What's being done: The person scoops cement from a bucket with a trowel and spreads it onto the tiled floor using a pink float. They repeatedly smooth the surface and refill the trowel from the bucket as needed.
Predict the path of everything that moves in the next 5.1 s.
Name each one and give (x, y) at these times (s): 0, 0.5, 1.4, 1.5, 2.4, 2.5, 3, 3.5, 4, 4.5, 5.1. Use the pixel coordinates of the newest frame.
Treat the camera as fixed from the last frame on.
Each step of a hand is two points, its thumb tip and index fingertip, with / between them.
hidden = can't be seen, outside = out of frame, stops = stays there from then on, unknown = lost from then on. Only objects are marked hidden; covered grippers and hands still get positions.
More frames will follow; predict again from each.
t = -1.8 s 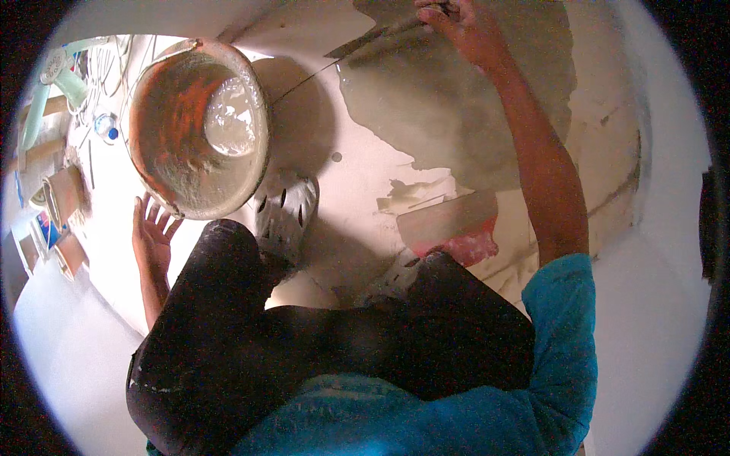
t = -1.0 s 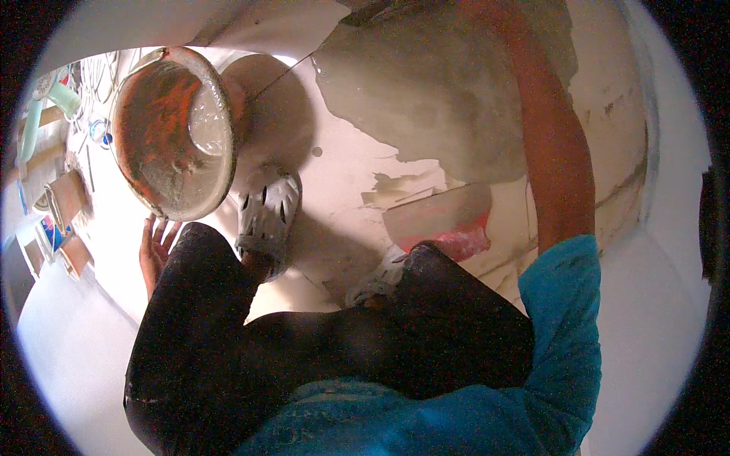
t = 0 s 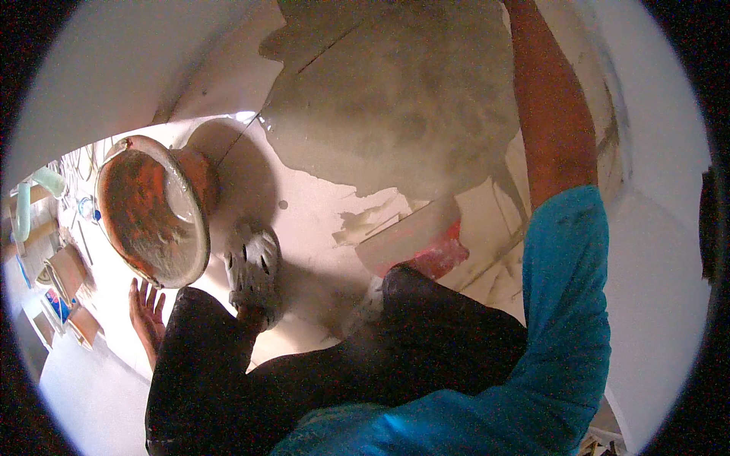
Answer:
small metal trowel (putty knife): hidden hidden (356, 168) (361, 172) (234, 90) (226, 94) (228, 77) (215, 88) (212, 84) (211, 72) (211, 76)
pink float with wide blade: (415, 242) (415, 242) (415, 242) (415, 242) (428, 238) (458, 222) (382, 263) (295, 214) (292, 167) (404, 247) (343, 188)
left hand: (132, 289)/(137, 280) (127, 294)/(132, 282) (309, 170)/(342, 142) (327, 180)/(353, 156) (223, 105)/(203, 76) (214, 106)/(195, 77) (217, 96)/(192, 55) (213, 87)/(190, 60) (204, 83)/(188, 57) (197, 85)/(179, 56) (207, 86)/(192, 58)
right hand: outside outside (370, 206)/(363, 199) (376, 213)/(369, 205) (450, 249)/(453, 237) (473, 246)/(479, 230) (400, 292)/(379, 274) (284, 242)/(269, 218) (291, 192)/(279, 162) (420, 272)/(402, 258) (335, 220)/(323, 197)

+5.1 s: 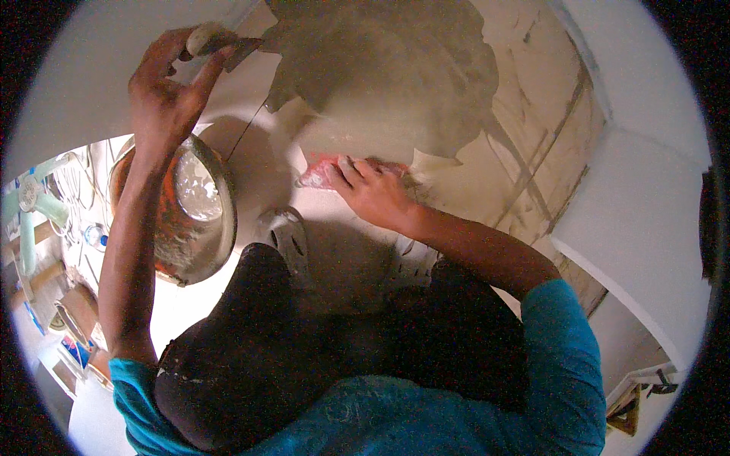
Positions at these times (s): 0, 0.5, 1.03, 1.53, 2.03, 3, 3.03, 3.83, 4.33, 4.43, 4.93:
small metal trowel (putty knife): (224, 44) (222, 51) (226, 51) (229, 55) (236, 53) (302, 57) (295, 59) (228, 83) (220, 92) (216, 93) (212, 92)
pink float with wide blade: (354, 153) (371, 104) (430, 175) (418, 120) (493, 117) (501, 110) (498, 108) (515, 69) (525, 45) (515, 36) (502, 18)
left hand: (221, 52)/(204, 32) (215, 59)/(198, 38) (215, 63)/(200, 38) (218, 68)/(206, 46) (226, 65)/(215, 45) (298, 64)/(298, 31) (286, 67)/(285, 35) (197, 106)/(187, 79) (184, 140)/(176, 108) stops
right hand: (350, 189)/(335, 167) (381, 134)/(365, 110) (447, 209)/(429, 193) (430, 148)/(412, 134) (522, 128)/(524, 116) (519, 131)/(520, 134) (520, 129)/(519, 131) (533, 76)/(535, 78) (543, 43)/(542, 48) (532, 37)/(536, 44) (521, 20)/(525, 27)

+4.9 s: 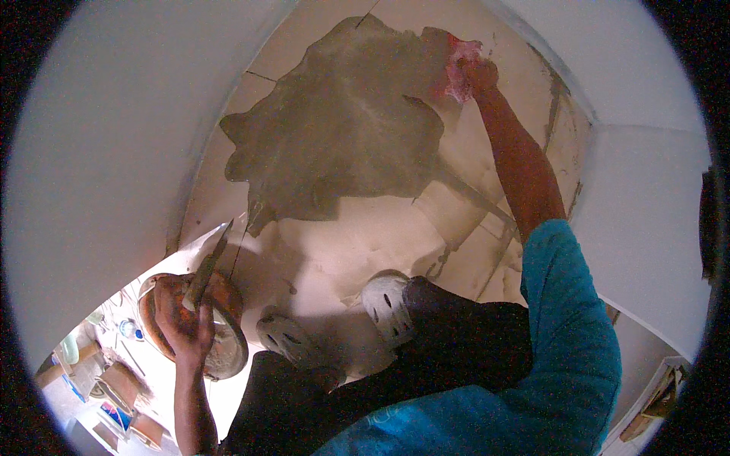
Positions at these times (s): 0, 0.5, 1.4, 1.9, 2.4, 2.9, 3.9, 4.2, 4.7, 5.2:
small metal trowel (putty knife): (208, 266) (203, 272) (204, 274) (202, 273) (198, 278) (197, 279) (201, 277) (201, 281) (189, 274) (196, 269)
pink float with wide blade: (445, 65) (418, 55) (407, 25) (411, 14) (368, 18) hidden hidden (329, 43) (345, 251) (348, 209)
right hand: (463, 63)/(469, 68) (431, 40)/(442, 52) (423, 12)/outside outside outside (321, 4)/outside outside (343, 27)/(333, 25) (368, 273)/(340, 262) (344, 243)/(327, 221)

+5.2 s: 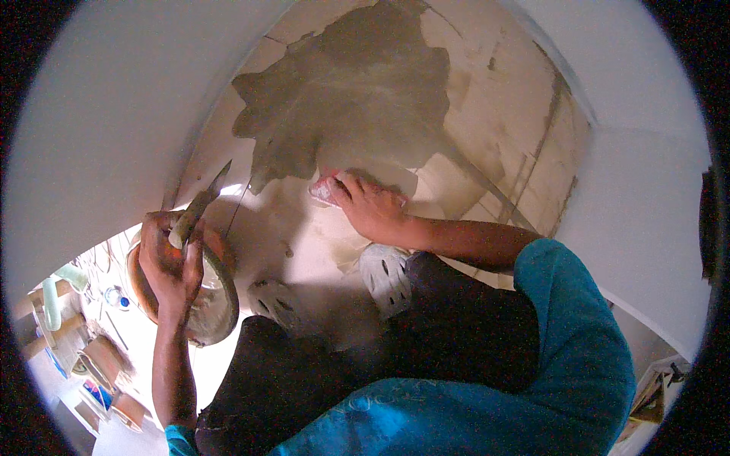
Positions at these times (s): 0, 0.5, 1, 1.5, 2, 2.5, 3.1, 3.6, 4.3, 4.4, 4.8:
small metal trowel (putty knife): (200, 205) (198, 210) (206, 200) (207, 203) (209, 202) (208, 205) (207, 208) (207, 209) (207, 212) (203, 215) (200, 225)
pink float with wide blade: (359, 171) (418, 215) (417, 152) (434, 109) (448, 71) (441, 52) (430, 34) (423, 27) (464, 8) (454, 8) outside
left hand: (188, 242)/(179, 224) (186, 247)/(178, 228) (194, 238)/(184, 221) (196, 245)/(185, 222) (197, 243)/(185, 222) (196, 247)/(185, 224) (196, 248)/(182, 223) (195, 250)/(180, 225) (194, 252)/(180, 229) (193, 254)/(178, 230) (192, 261)/(172, 234)
right hand: (352, 205)/(337, 181) (421, 241)/(400, 226) (428, 182)/(404, 173) (461, 130)/(435, 119) (472, 85)/(451, 70) (457, 62)/(443, 48) (444, 38)/(435, 26) (442, 34)/(429, 25) outside outside outside

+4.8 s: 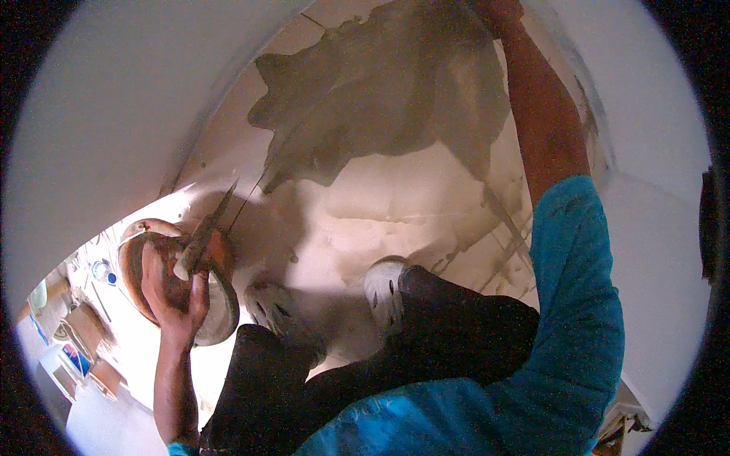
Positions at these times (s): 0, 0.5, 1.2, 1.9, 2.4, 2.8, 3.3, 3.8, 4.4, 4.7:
small metal trowel (putty knife): (204, 233) (204, 231) (199, 244) (195, 248) (194, 249) (199, 244) (196, 241) (198, 244) (203, 238) (199, 245)
pink float with wide blade: (482, 14) (409, 11) (302, 54) (276, 114) (389, 30) (347, 50) (298, 127) (466, 10) (357, 44) (411, 35)
left hand: (194, 270)/(172, 241) (195, 266)/(179, 242) (189, 276)/(174, 256) (189, 276)/(172, 263) (190, 276)/(173, 262) (190, 275)/(176, 258) (188, 267)/(176, 253) (190, 269)/(165, 249) (191, 270)/(178, 246) (190, 274)/(176, 255)
right hand: outside outside (332, 41)/(316, 20) (308, 85)/(282, 66) (382, 8)/outside (342, 36)/(320, 23) (339, 94)/(320, 82) outside (392, 42)/(383, 28) (436, 39)/(432, 23)

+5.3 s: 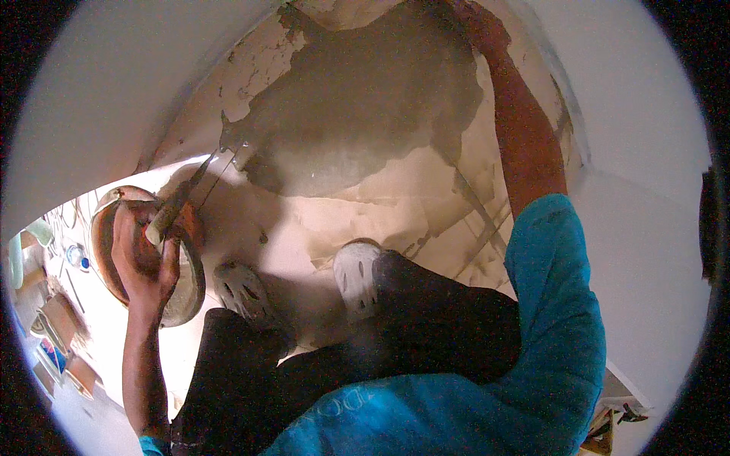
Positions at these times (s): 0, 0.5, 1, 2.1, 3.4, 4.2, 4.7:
small metal trowel (putty knife): (180, 196) (178, 197) (175, 196) (171, 209) (115, 258) (150, 272) (130, 261)
pink float with wide blade: (454, 16) (385, 41) (531, 128) (505, 64) (363, 13) (327, 26) (270, 96)
left hand: (161, 236)/(144, 199) (166, 234)/(148, 207) (159, 236)/(139, 207) (156, 238)/(143, 216) (91, 289)/(89, 280) (122, 281)/(125, 281) (114, 270)/(109, 264)
right hand: (467, 16)/(472, 3) (422, 50)/(418, 30) (547, 122)/(543, 117) (520, 66)/(518, 57) outside (354, 31)/outside (301, 90)/(292, 65)

